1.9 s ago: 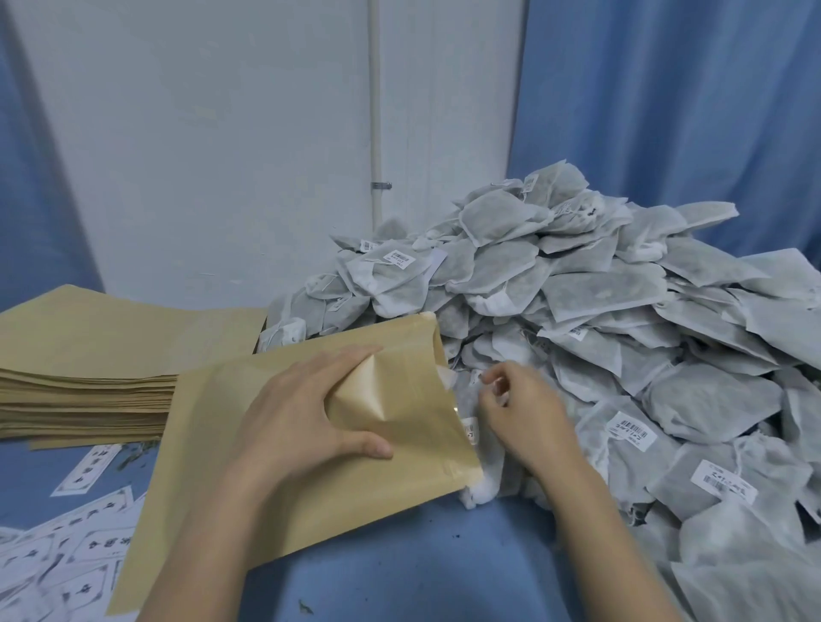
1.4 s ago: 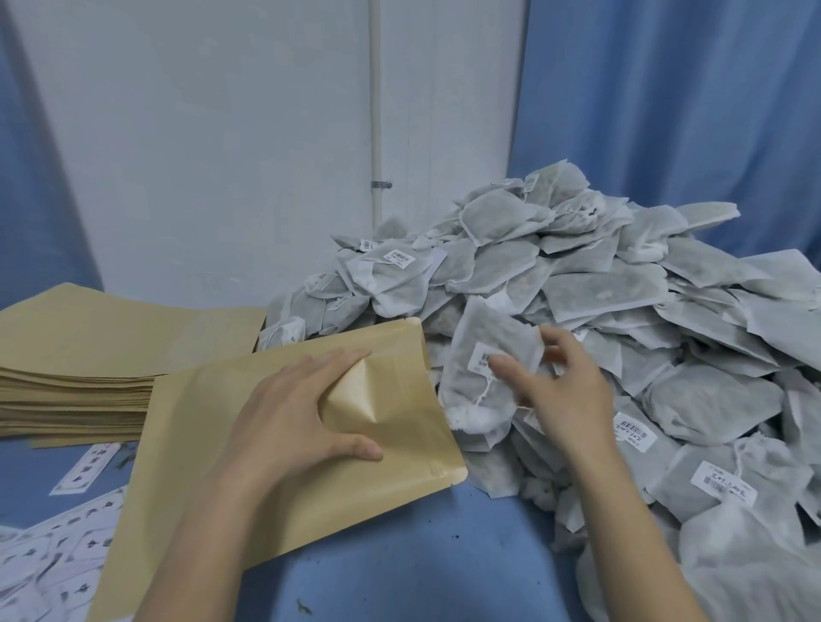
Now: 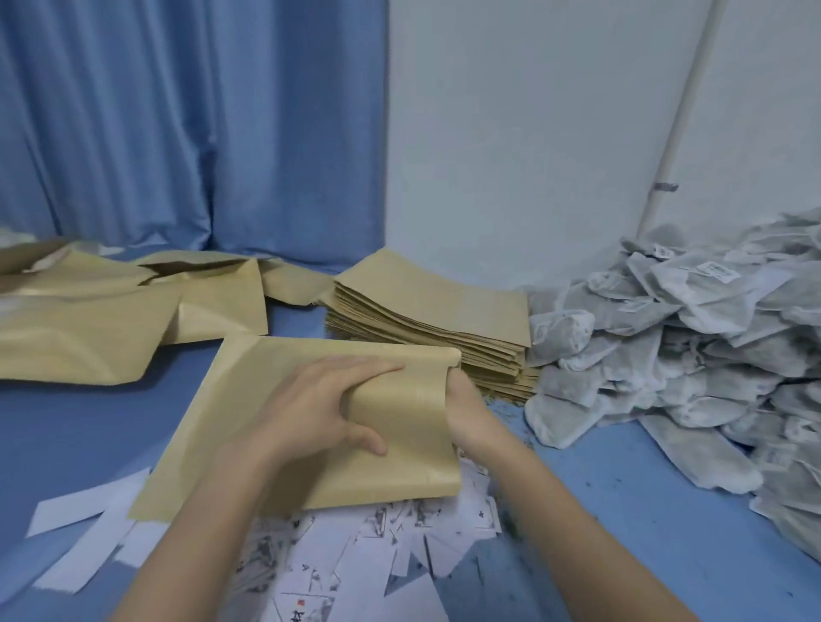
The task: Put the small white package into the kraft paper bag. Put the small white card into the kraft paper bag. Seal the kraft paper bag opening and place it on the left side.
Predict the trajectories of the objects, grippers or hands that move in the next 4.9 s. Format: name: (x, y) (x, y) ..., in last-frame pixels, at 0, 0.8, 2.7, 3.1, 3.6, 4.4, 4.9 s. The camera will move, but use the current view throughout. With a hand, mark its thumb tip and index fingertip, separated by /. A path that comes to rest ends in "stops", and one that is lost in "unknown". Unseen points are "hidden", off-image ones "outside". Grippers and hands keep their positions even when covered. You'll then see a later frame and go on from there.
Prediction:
kraft paper bag with window: (314, 423) (299, 421) (797, 398) (779, 374) (778, 423) (792, 445) (786, 441)
left hand: (389, 455)/(408, 361) (376, 445)/(399, 356) (657, 198)/(746, 243) (718, 195)/(723, 200) (666, 217)/(677, 223) (666, 223)/(658, 275) (730, 239)/(682, 272)
right hand: (414, 379)/(404, 380) (489, 428)/(486, 432) (777, 152)/(806, 191) (783, 134)/(788, 182) outside (690, 242)/(739, 252) (714, 264)/(732, 257)

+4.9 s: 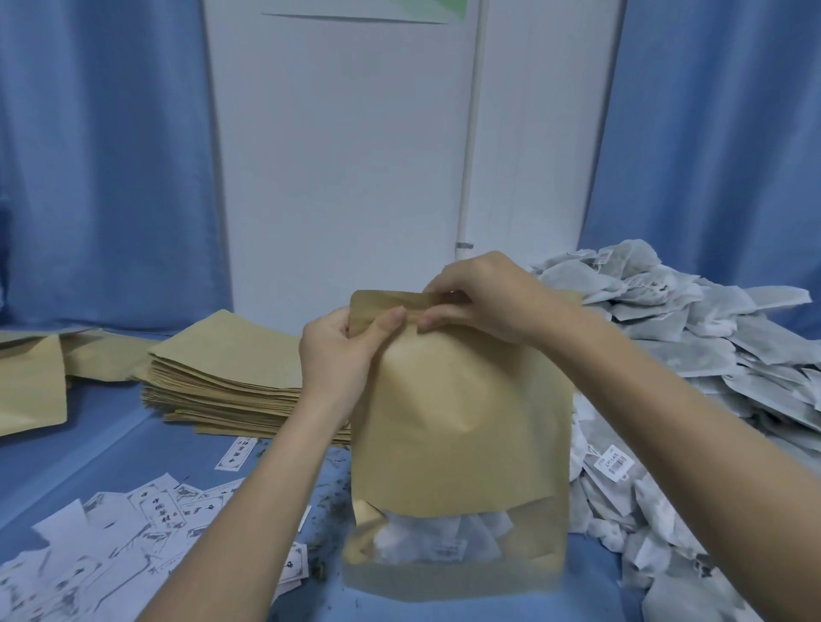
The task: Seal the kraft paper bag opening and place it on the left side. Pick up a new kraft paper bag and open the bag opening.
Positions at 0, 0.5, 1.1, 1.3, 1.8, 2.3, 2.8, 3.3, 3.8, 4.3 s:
kraft paper bag with window: (459, 442) (458, 434) (453, 436) (422, 416) (348, 408) outside stops
kraft paper bag with window: (233, 350) (233, 350) (233, 350) (233, 350) (233, 350) (233, 350) (256, 356) (221, 364) (320, 388) (335, 456)
left hand: (404, 305)/(395, 328) (400, 300)/(388, 327) (412, 406)/(404, 373) (378, 388)/(370, 366) (229, 377)/(290, 376) (97, 370)/(148, 369) (181, 379)/(186, 398) (218, 385)/(226, 366) (248, 470)/(310, 388) (406, 499)/(384, 431)
right hand: (412, 320)/(431, 313) (445, 314)/(510, 303) (546, 231)/(533, 299) (502, 333)/(491, 330) (419, 406)/(402, 400) (141, 316)/(146, 344) (248, 396)/(286, 362) (245, 417)/(229, 381) (419, 359)/(395, 380) (423, 438)/(420, 441)

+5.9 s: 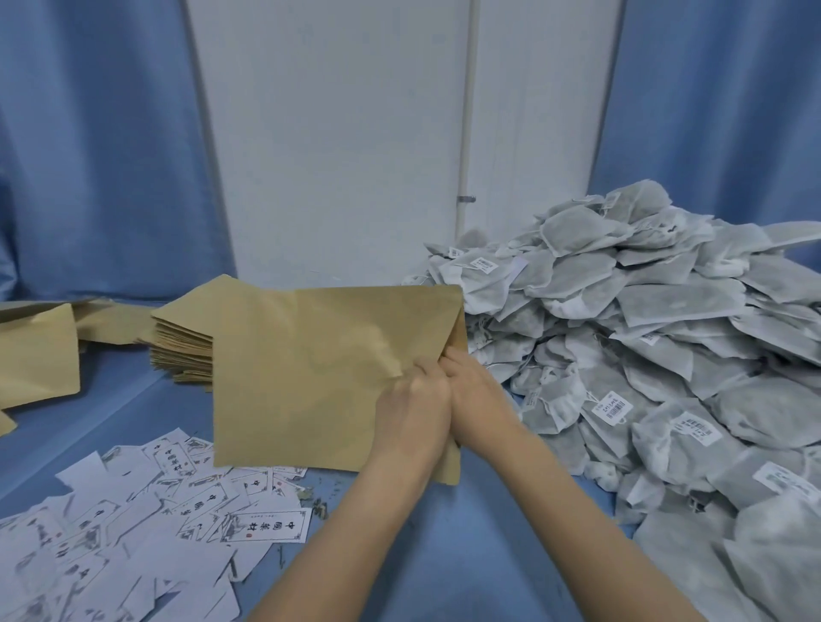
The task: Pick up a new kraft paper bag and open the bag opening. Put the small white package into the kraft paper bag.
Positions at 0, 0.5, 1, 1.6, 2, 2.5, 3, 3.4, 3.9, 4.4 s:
kraft paper bag with window: (336, 378) (361, 375) (384, 371) (392, 399) (378, 402) (395, 405) (344, 398) (339, 400) (378, 400) (366, 409)
small white sachet: hidden hidden hidden (574, 381) (534, 380) hidden hidden hidden hidden hidden
small white sachet: hidden hidden hidden (551, 446) (551, 446) (507, 427) (476, 414) (494, 400) hidden hidden

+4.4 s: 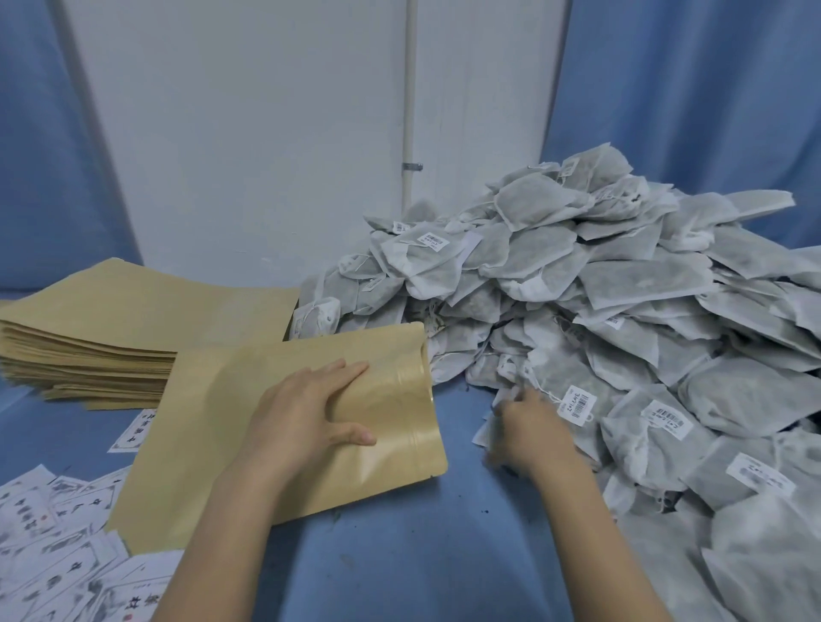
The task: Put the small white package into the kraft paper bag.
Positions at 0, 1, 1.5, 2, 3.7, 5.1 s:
kraft paper bag with window: (289, 430) (331, 428) (363, 429) (345, 427) (350, 422) (342, 389)
left hand: (379, 437)/(370, 353) (409, 449)/(412, 360) (424, 465)/(440, 372) (421, 457)/(423, 363) (420, 442)/(421, 354) (414, 400)/(409, 320)
right hand: (491, 446)/(497, 411) (448, 378)/(454, 411) (427, 408)/(416, 393) (455, 390)/(449, 389) (440, 350)/(439, 347) (537, 322)/(526, 327)

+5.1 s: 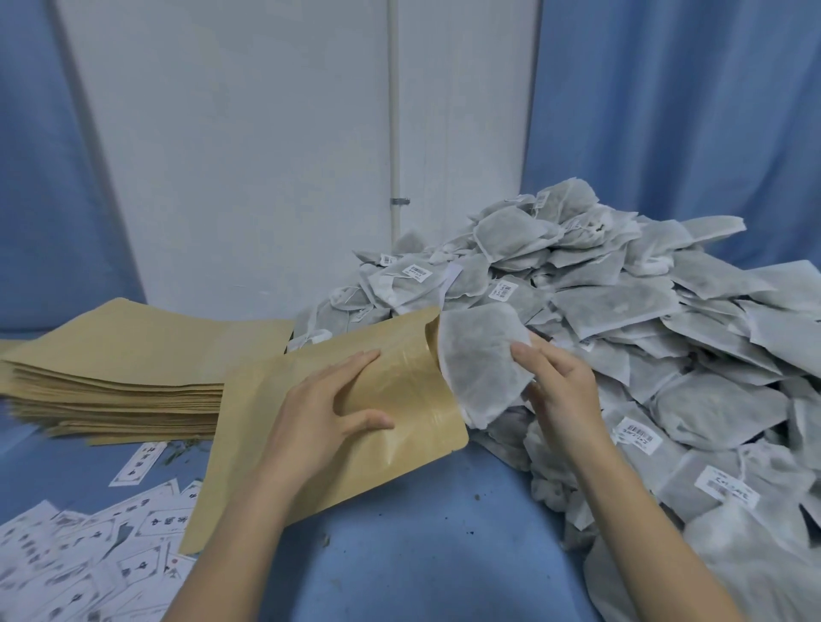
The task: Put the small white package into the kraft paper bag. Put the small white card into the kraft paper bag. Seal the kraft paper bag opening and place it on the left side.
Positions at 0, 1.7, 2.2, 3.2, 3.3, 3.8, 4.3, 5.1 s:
kraft paper bag with window: (327, 417) outside outside outside outside outside outside (87, 366)
left hand: (396, 425)/(388, 350) outside/(10, 437) (6, 506)/(35, 455) (15, 500)/(32, 459) (8, 506)/(31, 461) (11, 490)/(30, 452) outside/(32, 429) (75, 265)/(113, 192)
right hand: (506, 348)/(496, 353) (7, 471)/outside (29, 569)/(12, 570) (141, 487)/(146, 464) (175, 506)/(193, 490) (153, 477)/(148, 472) (10, 548)/outside (103, 270)/(121, 261)

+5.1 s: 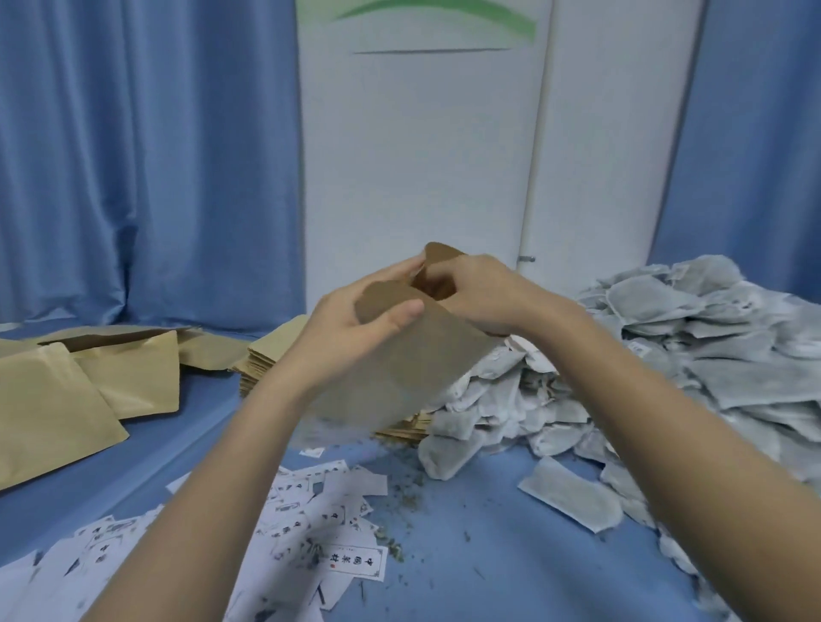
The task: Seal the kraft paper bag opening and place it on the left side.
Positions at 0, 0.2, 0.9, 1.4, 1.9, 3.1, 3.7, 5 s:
kraft paper bag with window: (391, 359) (446, 389) (531, 446) (535, 448) (533, 443) (521, 427) (504, 423) outside
left hand: (423, 302)/(427, 261) (414, 271)/(432, 258) (471, 310)/(488, 306) (478, 311)/(458, 328) (477, 303)/(455, 321) (457, 310)/(441, 318) (451, 354)/(433, 341) (239, 369)/(248, 376)
right hand: (403, 303)/(402, 298) (462, 235)/(473, 284) (491, 337)/(490, 309) (471, 323)/(501, 331) (463, 328)/(487, 329) (544, 333)/(575, 322) (594, 337)/(588, 335) (275, 348)/(292, 345)

